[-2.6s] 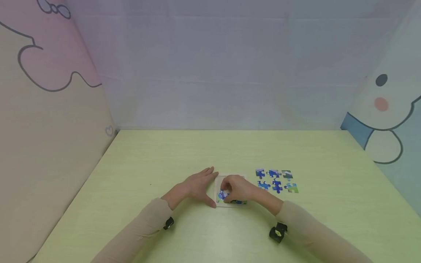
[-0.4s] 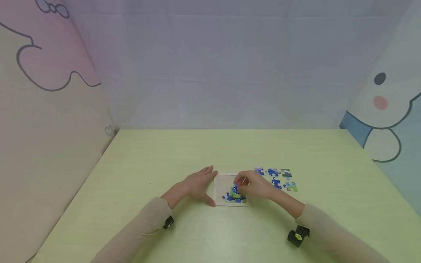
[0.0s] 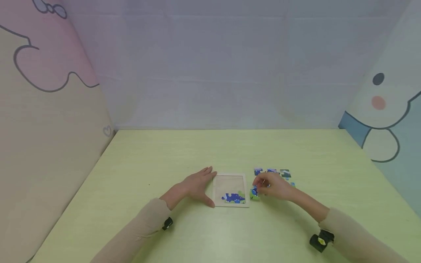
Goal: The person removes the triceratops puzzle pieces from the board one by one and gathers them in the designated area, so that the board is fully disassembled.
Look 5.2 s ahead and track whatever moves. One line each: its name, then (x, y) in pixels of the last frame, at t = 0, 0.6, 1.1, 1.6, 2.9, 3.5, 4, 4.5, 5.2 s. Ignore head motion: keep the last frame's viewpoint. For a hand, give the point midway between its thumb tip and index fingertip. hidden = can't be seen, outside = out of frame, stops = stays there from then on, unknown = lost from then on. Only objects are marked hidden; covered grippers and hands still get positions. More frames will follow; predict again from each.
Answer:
blue and green corner puzzle piece with dinosaur face: (255, 194) (263, 199) (264, 199) (264, 199) hidden hidden hidden hidden (265, 202)
right hand: (255, 189) (263, 194) (262, 195) (262, 195) (233, 194) (229, 198) stops

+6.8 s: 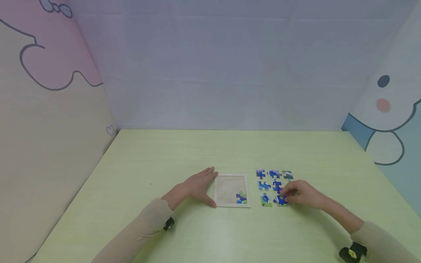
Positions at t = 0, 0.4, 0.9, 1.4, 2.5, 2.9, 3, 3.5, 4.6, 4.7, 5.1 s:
blue and green corner puzzle piece with dinosaur tail: (242, 198) (242, 198) (242, 198) (242, 198) (242, 198) (241, 198) (241, 198) (241, 197) (259, 196) (265, 194) (284, 197)
right hand: (281, 198) (281, 199) (279, 199) (266, 192) (238, 197) (239, 199) (239, 199) (239, 198) (257, 192) (264, 192) (282, 195)

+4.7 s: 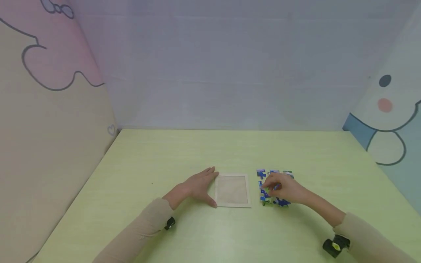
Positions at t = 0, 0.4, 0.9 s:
blue and green corner puzzle piece with dinosaur tail: (266, 194) (285, 197) hidden
right hand: (264, 192) (283, 195) unknown

